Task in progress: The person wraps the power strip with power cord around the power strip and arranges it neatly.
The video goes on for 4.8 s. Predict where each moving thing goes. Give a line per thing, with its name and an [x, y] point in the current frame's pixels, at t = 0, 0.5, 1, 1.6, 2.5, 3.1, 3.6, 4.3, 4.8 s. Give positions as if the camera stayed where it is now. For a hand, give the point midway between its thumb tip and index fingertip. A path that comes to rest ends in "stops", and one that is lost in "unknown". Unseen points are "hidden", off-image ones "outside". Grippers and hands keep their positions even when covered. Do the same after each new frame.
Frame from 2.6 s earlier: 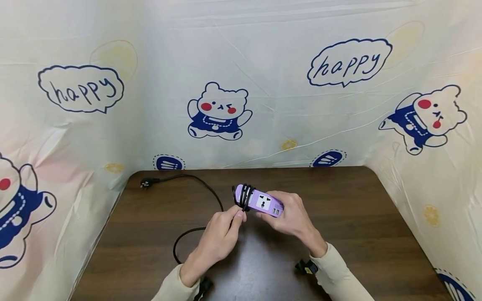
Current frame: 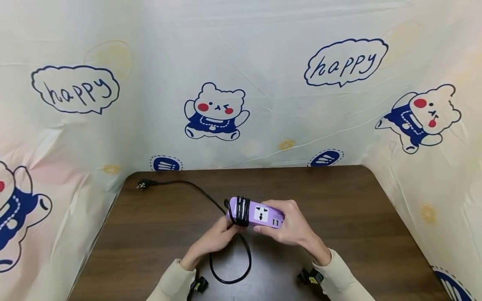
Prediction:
purple power strip with black cord: [255, 213] [255, 215] [254, 218] [253, 220] [253, 221] [251, 223] [251, 223] [252, 219] [254, 215]
left hand: [236, 226] [223, 223] [222, 217] [230, 209] [229, 200] [229, 191] [234, 196] [239, 204] [241, 208]
right hand: [249, 220] [249, 222] [248, 225] [247, 227] [248, 228] [246, 229] [245, 229] [248, 226] [249, 221]

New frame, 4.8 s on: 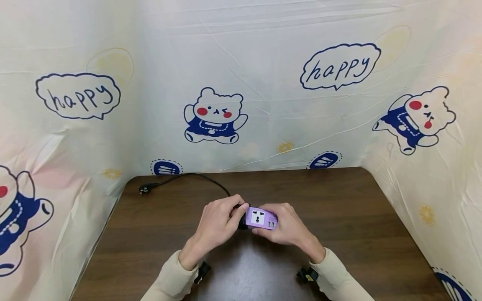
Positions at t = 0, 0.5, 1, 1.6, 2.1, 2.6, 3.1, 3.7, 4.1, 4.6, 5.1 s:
purple power strip with black cord: [252, 217] [253, 213] [256, 208] [259, 205] [262, 204] [263, 205] [264, 204] [268, 202] [264, 208] [260, 214] [260, 220]
left hand: [239, 209] [241, 212] [241, 216] [240, 226] [243, 234] [245, 241] [239, 244] [238, 246] [236, 240] [239, 228] [231, 224]
right hand: [248, 223] [248, 220] [251, 215] [254, 214] [256, 212] [256, 213] [257, 213] [261, 210] [257, 216] [255, 222] [256, 225]

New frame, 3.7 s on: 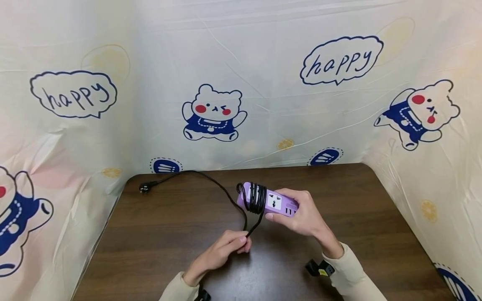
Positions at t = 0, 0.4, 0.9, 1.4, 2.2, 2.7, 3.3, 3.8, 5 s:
purple power strip with black cord: [268, 200] [264, 206] [260, 212] [260, 218] [259, 219] [256, 221] [254, 221] [248, 228] [252, 212]
left hand: [238, 245] [237, 238] [240, 226] [231, 223] [229, 201] [232, 196] [238, 195] [245, 198] [241, 206]
right hand: [261, 208] [258, 215] [255, 221] [256, 224] [255, 222] [252, 226] [250, 225] [246, 231] [248, 217]

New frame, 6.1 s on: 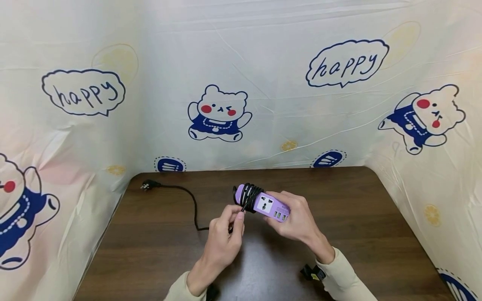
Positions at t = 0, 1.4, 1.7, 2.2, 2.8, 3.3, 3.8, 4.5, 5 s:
purple power strip with black cord: [262, 202] [265, 201] [265, 202] [265, 206] [266, 209] [262, 214] [259, 217] [258, 220] [257, 222]
left hand: [237, 216] [244, 244] [242, 242] [245, 233] [234, 229] [234, 223] [239, 214] [238, 201] [239, 197]
right hand: [259, 207] [259, 207] [259, 208] [260, 212] [263, 217] [259, 221] [256, 226] stops

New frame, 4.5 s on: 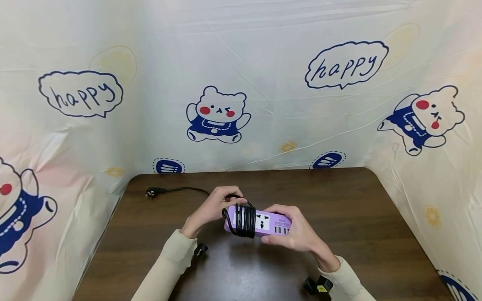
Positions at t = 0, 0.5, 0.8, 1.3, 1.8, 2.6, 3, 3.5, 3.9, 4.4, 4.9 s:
purple power strip with black cord: [258, 222] [256, 224] [256, 224] [253, 228] [253, 223] [258, 208] [263, 204] [271, 196] [272, 197] stops
left hand: [237, 203] [238, 198] [240, 194] [239, 197] [240, 202] [246, 208] [246, 211] [245, 225] [245, 231] [248, 236] [246, 242]
right hand: [254, 229] [253, 231] [252, 232] [249, 235] [248, 230] [253, 216] [258, 211] [266, 203] [266, 204] [264, 207] [267, 208]

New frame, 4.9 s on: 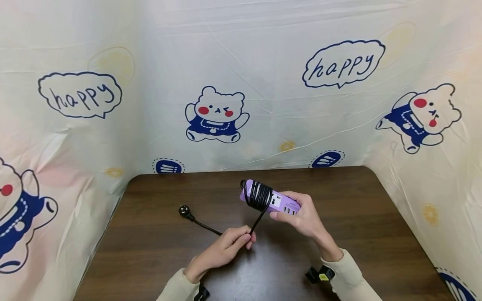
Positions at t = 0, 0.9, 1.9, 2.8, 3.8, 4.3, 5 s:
purple power strip with black cord: [270, 199] [261, 212] [257, 229] [251, 221] [254, 207] [252, 205] [258, 203]
left hand: [245, 241] [241, 219] [245, 210] [243, 211] [241, 212] [239, 218] [244, 229]
right hand: [265, 207] [258, 219] [255, 235] [249, 228] [252, 213] [250, 212] [253, 209]

